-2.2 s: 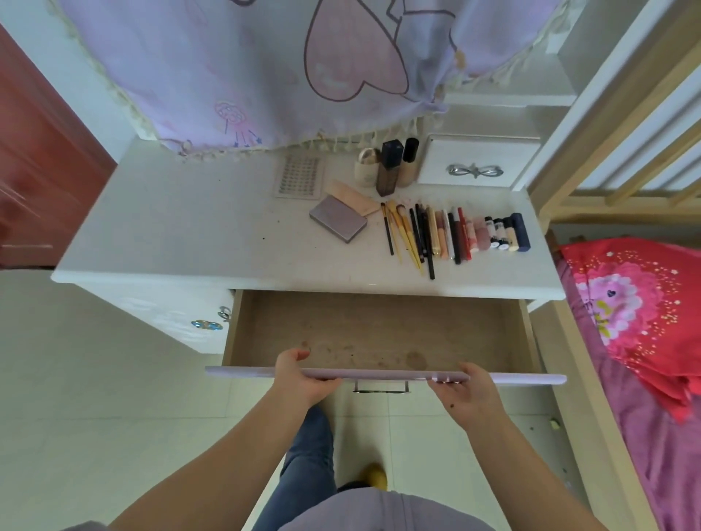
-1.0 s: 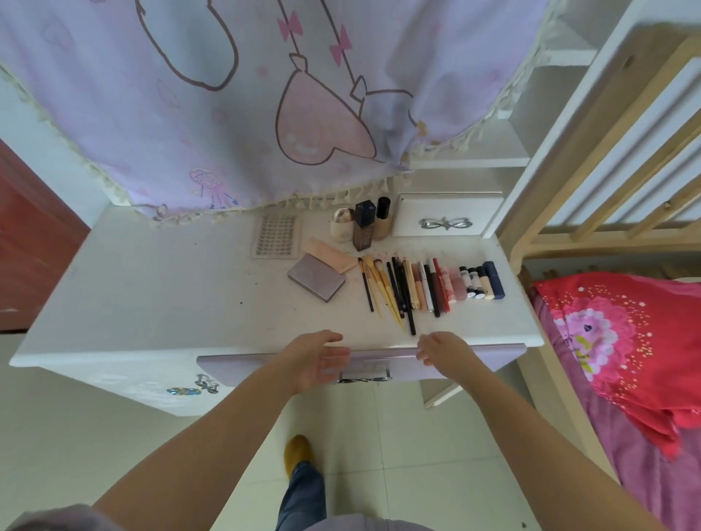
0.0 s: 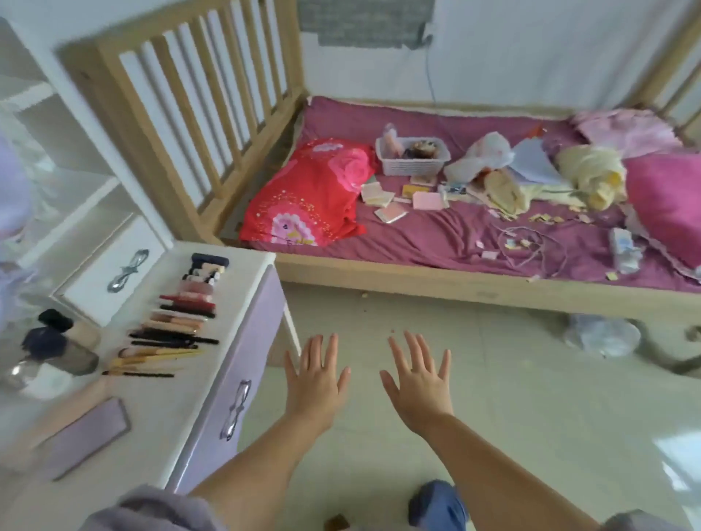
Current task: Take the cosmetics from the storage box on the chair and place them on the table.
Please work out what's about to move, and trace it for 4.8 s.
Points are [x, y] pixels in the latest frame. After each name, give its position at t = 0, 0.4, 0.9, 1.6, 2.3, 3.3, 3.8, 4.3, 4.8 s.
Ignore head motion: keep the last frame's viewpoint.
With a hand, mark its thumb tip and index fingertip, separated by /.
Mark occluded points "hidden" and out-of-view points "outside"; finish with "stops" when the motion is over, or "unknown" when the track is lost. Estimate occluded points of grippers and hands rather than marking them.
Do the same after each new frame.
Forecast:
left hand: [344, 368]/[330, 346] outside/[573, 480] outside unknown
right hand: [387, 366]/[393, 334] outside unknown

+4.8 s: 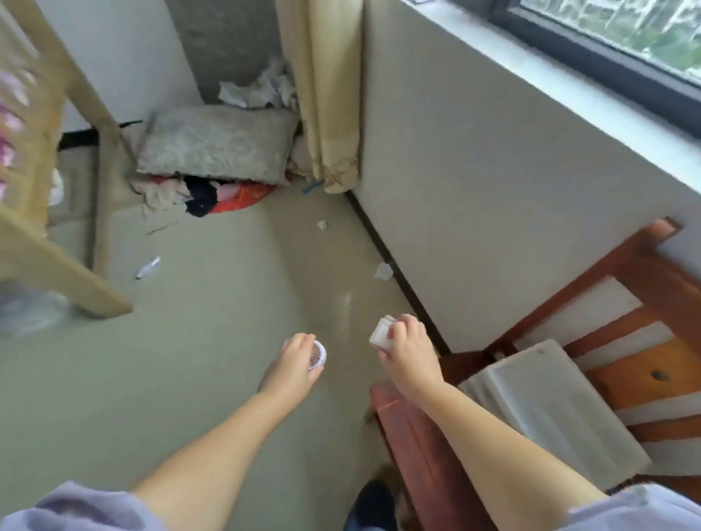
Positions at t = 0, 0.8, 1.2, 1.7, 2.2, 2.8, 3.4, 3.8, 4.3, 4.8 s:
small round white makeup pot: [314, 354] outside outside hidden hidden hidden hidden hidden hidden hidden
pink rectangular blush compact: [384, 337] outside outside hidden hidden hidden hidden hidden hidden hidden
small frosted white compact: [382, 334] outside outside hidden hidden hidden hidden hidden hidden hidden
left hand: [320, 359]/[314, 337] outside outside unknown
right hand: [383, 370]/[394, 346] outside outside outside unknown

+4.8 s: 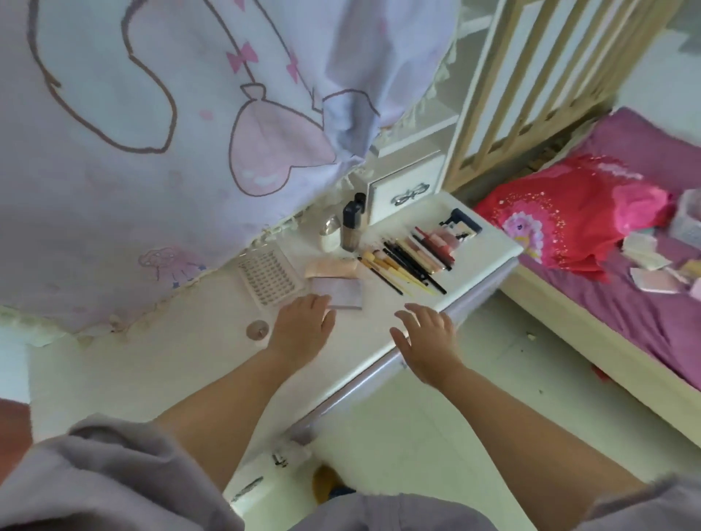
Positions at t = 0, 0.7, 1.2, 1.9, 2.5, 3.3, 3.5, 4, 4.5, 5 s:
left hand: [331, 313]/[323, 312] outside unknown
right hand: [393, 326]/[396, 310] outside unknown

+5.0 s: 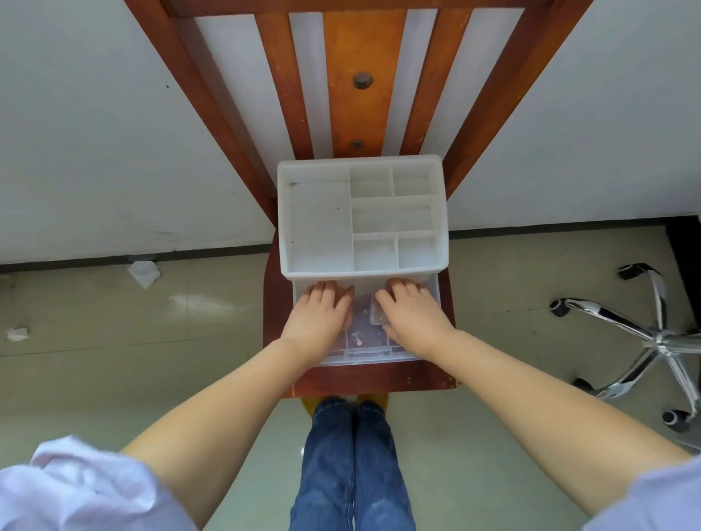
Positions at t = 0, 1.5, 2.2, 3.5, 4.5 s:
rounded pink makeup case: [343, 313] outside outside hidden hidden
clear square compact with pink powder: [381, 310] outside outside hidden hidden
left hand: [339, 323]/[351, 277] outside outside unknown
right hand: [385, 323]/[378, 293] [201, 519]/[175, 500] outside unknown

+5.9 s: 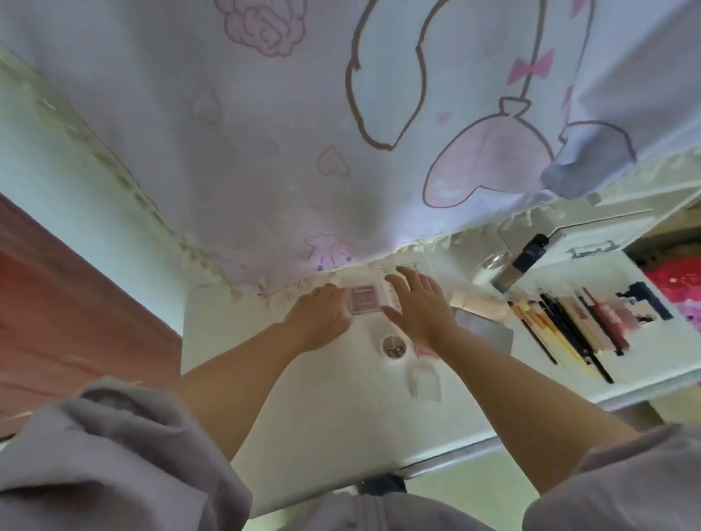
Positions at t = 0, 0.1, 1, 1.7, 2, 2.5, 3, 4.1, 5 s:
left hand: [348, 310]/[346, 289] [366, 313]/[367, 288] outside unknown
right hand: [381, 306]/[387, 278] [399, 318]/[412, 294] unknown

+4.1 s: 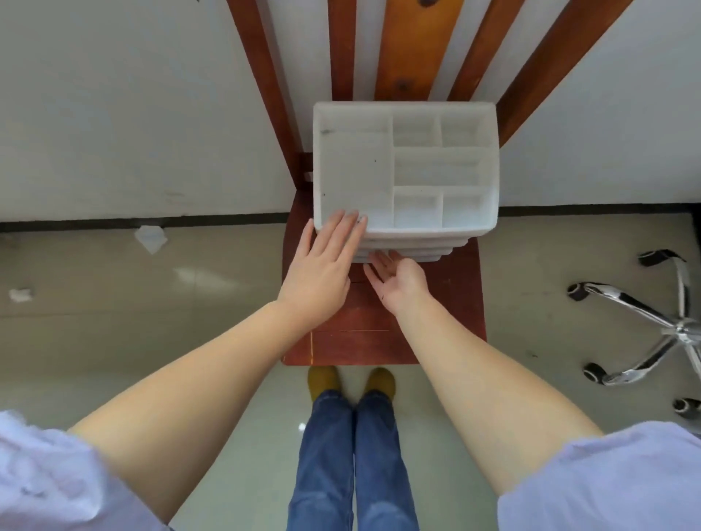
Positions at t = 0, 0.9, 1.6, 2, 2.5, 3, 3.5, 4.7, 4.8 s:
clear plastic bottom drawer: [394, 257] [391, 283] [391, 283] [390, 273] [390, 259] [390, 259] hidden hidden hidden
brown eyeshadow palette: hidden [361, 268] [373, 315] [369, 330] [349, 309] [205, 527] outside hidden hidden
white square makeup palette: hidden [413, 275] [422, 318] [416, 321] [405, 307] [265, 431] outside hidden hidden
left hand: [339, 268]/[357, 218] [361, 310]/[379, 294] [372, 340]/[372, 283] [369, 345]/[368, 287] [352, 328]/[342, 284] outside/[149, 498] outside unknown
right hand: [388, 262]/[385, 249] [423, 298]/[405, 296] [414, 343]/[409, 296] [409, 339]/[412, 285] [404, 324]/[405, 280] [288, 436]/[267, 403] outside unknown

